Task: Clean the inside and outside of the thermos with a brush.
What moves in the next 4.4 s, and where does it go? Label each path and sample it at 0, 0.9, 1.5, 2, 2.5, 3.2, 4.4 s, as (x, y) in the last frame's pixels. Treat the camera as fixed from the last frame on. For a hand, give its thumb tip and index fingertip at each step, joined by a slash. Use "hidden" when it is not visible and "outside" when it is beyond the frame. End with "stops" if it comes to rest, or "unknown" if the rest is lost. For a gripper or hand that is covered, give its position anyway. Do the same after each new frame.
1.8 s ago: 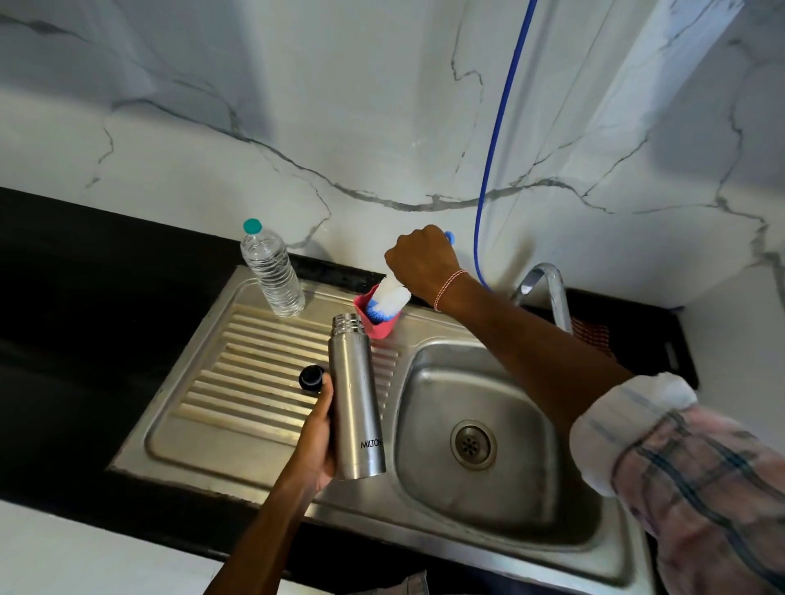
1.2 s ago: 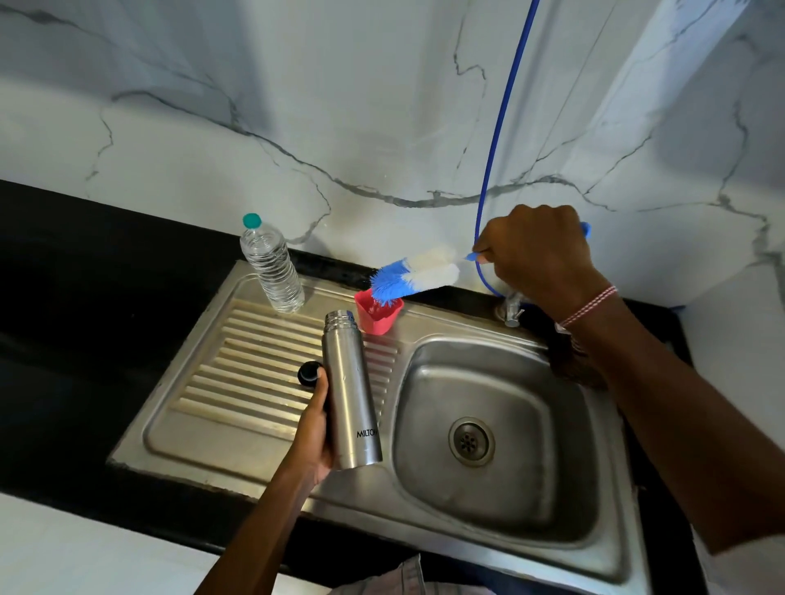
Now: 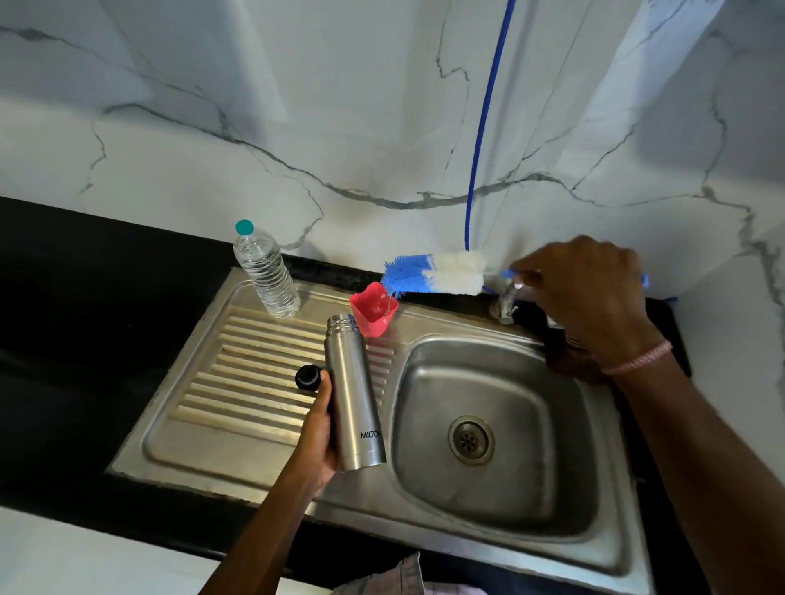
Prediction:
stainless steel thermos: (355, 394) (388, 381) (423, 392) (439, 392) (437, 372) (439, 383) (425, 363)
blue and white bottle brush: (466, 272) (507, 387) (508, 420) (514, 361) (519, 415) (517, 405) (510, 445)
left hand: (332, 376)/(363, 384) (370, 360)/(401, 379) (415, 370)/(434, 389) (430, 366)/(451, 383) (434, 361)/(446, 374) (428, 368)/(440, 369) (419, 362)/(431, 373)
right hand: (530, 271)/(526, 271) (543, 434)/(545, 461) (559, 438)/(562, 464) (562, 381)/(568, 411) (574, 439)/(577, 460) (572, 428)/(575, 452) (565, 469)/(570, 493)

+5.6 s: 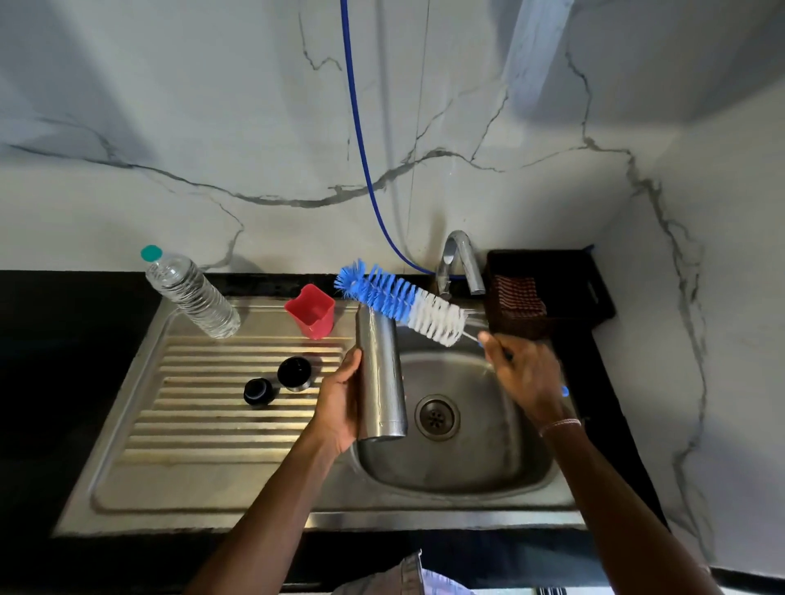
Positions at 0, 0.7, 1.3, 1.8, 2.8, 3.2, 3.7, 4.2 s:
stainless steel thermos: (379, 368) (380, 371) (384, 364) (369, 348) (379, 374) (378, 366) (385, 370) (358, 351)
blue and white bottle brush: (442, 320) (443, 325) (465, 372) (469, 419) (465, 385) (453, 369) (448, 326) (467, 426)
left hand: (369, 349)/(375, 354) (358, 344)/(394, 354) (364, 357)/(384, 349) (357, 352)/(381, 360) (368, 348)/(392, 361) (364, 351)/(386, 356) (373, 349)/(386, 347) (348, 346)/(362, 349)
right hand: (484, 333)/(498, 360) (487, 340)/(499, 362) (513, 386)/(517, 400) (519, 431)/(527, 454) (517, 397)/(524, 417) (502, 385)/(516, 406) (494, 340)/(504, 361) (521, 437)/(523, 443)

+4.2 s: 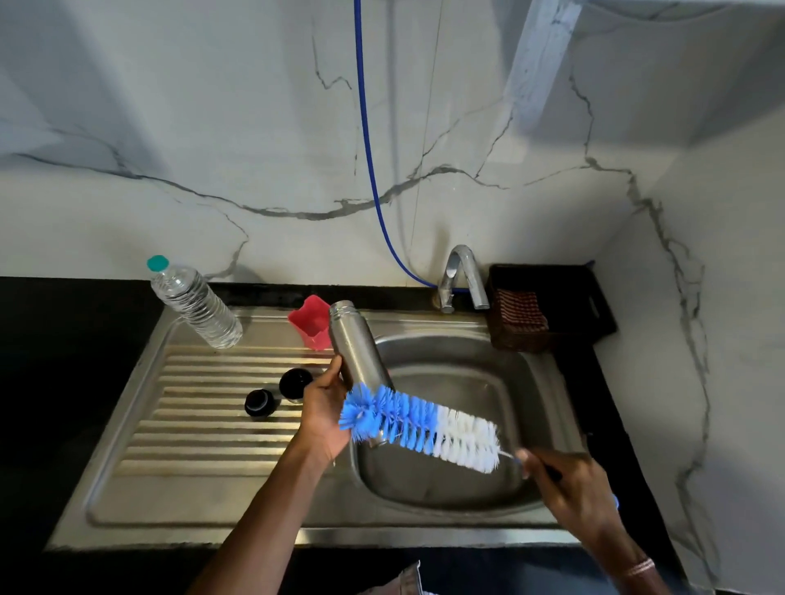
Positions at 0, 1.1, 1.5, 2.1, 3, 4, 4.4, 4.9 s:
stainless steel thermos: (362, 364) (366, 369) (347, 352) (355, 347) (362, 352) (367, 346) (398, 388) (391, 386)
blue and white bottle brush: (471, 442) (449, 384) (503, 458) (465, 480) (469, 427) (481, 453) (476, 357) (477, 369)
left hand: (352, 359)/(366, 362) (351, 350)/(366, 346) (329, 335)/(343, 334) (340, 336)/(353, 336) (361, 336)/(364, 334) (358, 332)/(372, 344) (380, 368)/(411, 379) (383, 357)/(406, 375)
right hand: (526, 453)/(528, 460) (493, 410)/(492, 427) (541, 484)/(541, 523) (499, 505)/(505, 553) (486, 463)/(491, 514) (531, 470)/(539, 492) (522, 380)/(524, 393) (525, 391)/(527, 405)

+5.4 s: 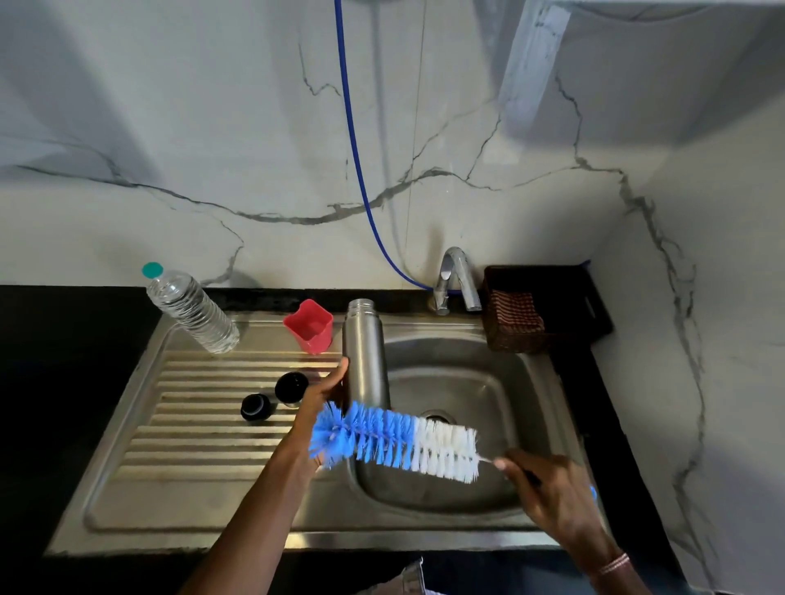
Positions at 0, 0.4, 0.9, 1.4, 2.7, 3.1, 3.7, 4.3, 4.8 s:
stainless steel thermos: (367, 372) (370, 387) (369, 391) (327, 399) (282, 429) (282, 429) (275, 431) (282, 419) (330, 409)
blue and white bottle brush: (450, 451) (448, 352) (446, 357) (430, 351) (304, 302) (307, 296) (292, 292) stops
left hand: (350, 378)/(359, 382) (353, 364)/(382, 373) (359, 372)/(369, 369) (346, 420)/(326, 378) (311, 450)/(268, 402) (312, 453)/(270, 403) (303, 457)/(263, 408) (311, 441)/(271, 394) (345, 416)/(318, 385)
right hand: (502, 458)/(512, 470) (491, 372)/(497, 378) (486, 382)/(488, 394) (464, 380)/(465, 398) (294, 266)/(295, 276) (298, 264)/(303, 274) (281, 263)/(275, 265) (281, 339)/(271, 332) (355, 412)/(350, 389)

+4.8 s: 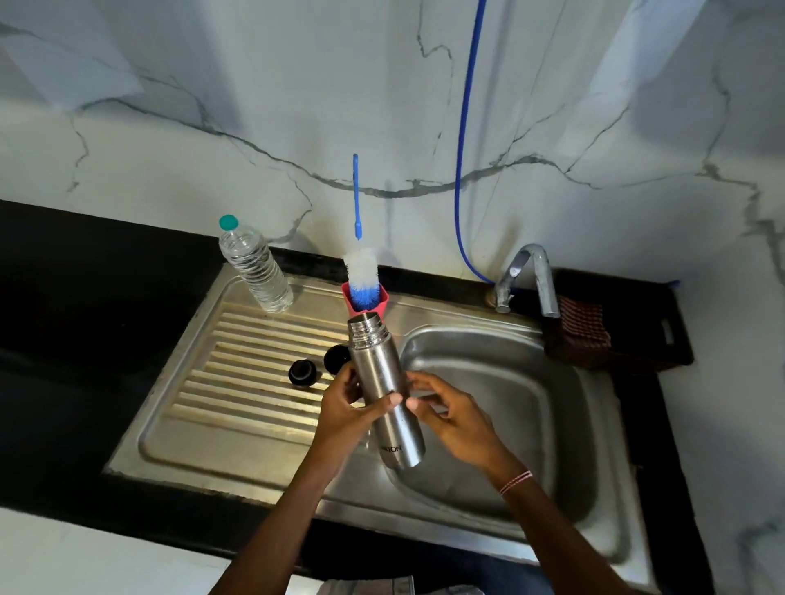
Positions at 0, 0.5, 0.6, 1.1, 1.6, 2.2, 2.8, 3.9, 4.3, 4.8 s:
stainless steel thermos: (385, 393) (460, 409) (469, 418) (509, 406) (508, 378) (495, 385) (454, 454) (229, 325) (229, 337) (226, 341)
left hand: (401, 403)/(375, 365) (434, 397)/(422, 391) (414, 426)/(384, 387) (376, 450)/(355, 409) (376, 449)/(353, 407) (376, 452)/(354, 407) (379, 452)/(358, 401) (239, 364)/(232, 336) (231, 383)/(228, 361) (236, 386)/(230, 364)
right hand: (411, 401)/(408, 376) (440, 423)/(462, 377) (454, 437)/(474, 388) (502, 421)/(486, 384) (499, 384)/(491, 361) (491, 414)/(481, 377) (428, 435)/(437, 414) (233, 368)/(247, 327) (238, 373)/(245, 336) (239, 374)/(243, 338)

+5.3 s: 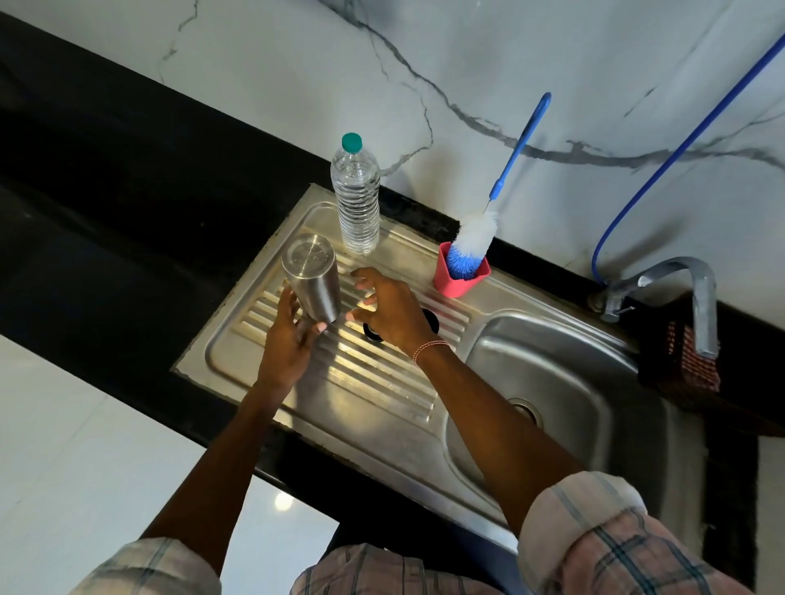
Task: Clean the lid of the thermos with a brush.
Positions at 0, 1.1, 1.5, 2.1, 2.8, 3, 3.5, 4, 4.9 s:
blue and white bottle brush: (478, 228) (478, 228) (478, 228) (508, 214) (493, 243) (502, 240) (559, 219) (562, 300) (617, 475)
black thermos stopper lid: (372, 332) (380, 326) (392, 329) (390, 341) (389, 349) (388, 349) (402, 347) (407, 343) (553, 354)
left hand: (325, 322)/(301, 288) (394, 337)/(376, 317) (407, 342)/(394, 319) (407, 354)/(392, 328) (407, 365)/(386, 334) (405, 364)/(384, 333) (417, 366)/(398, 334) (421, 362)/(402, 330) (547, 343)/(557, 349)
right hand: (350, 318)/(354, 275) (516, 239)/(508, 231) (528, 186)/(507, 180) (580, 154)/(570, 161) (541, 204)/(531, 211) (567, 189)/(551, 199) (674, 175)/(663, 167) (643, 346)/(634, 329) (682, 561)/(661, 559)

